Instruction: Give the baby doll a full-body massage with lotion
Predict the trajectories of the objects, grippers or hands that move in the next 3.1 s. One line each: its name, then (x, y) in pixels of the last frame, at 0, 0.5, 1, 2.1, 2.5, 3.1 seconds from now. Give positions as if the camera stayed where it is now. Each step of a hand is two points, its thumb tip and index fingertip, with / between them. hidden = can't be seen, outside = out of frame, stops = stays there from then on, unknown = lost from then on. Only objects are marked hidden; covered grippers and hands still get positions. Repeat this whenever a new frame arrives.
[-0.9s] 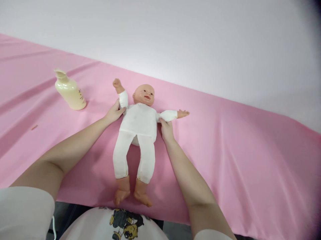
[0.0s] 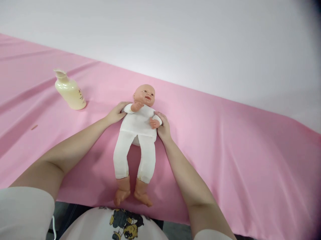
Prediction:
left hand: (127, 112)/(131, 104) (125, 107)/(125, 101) (127, 111)/(129, 100) (124, 105)/(118, 94) unknown
right hand: (155, 120)/(156, 113) (162, 118)/(161, 114) (159, 119)/(160, 113) (161, 118)/(163, 114) (161, 118)/(161, 114) (159, 119)/(161, 111)

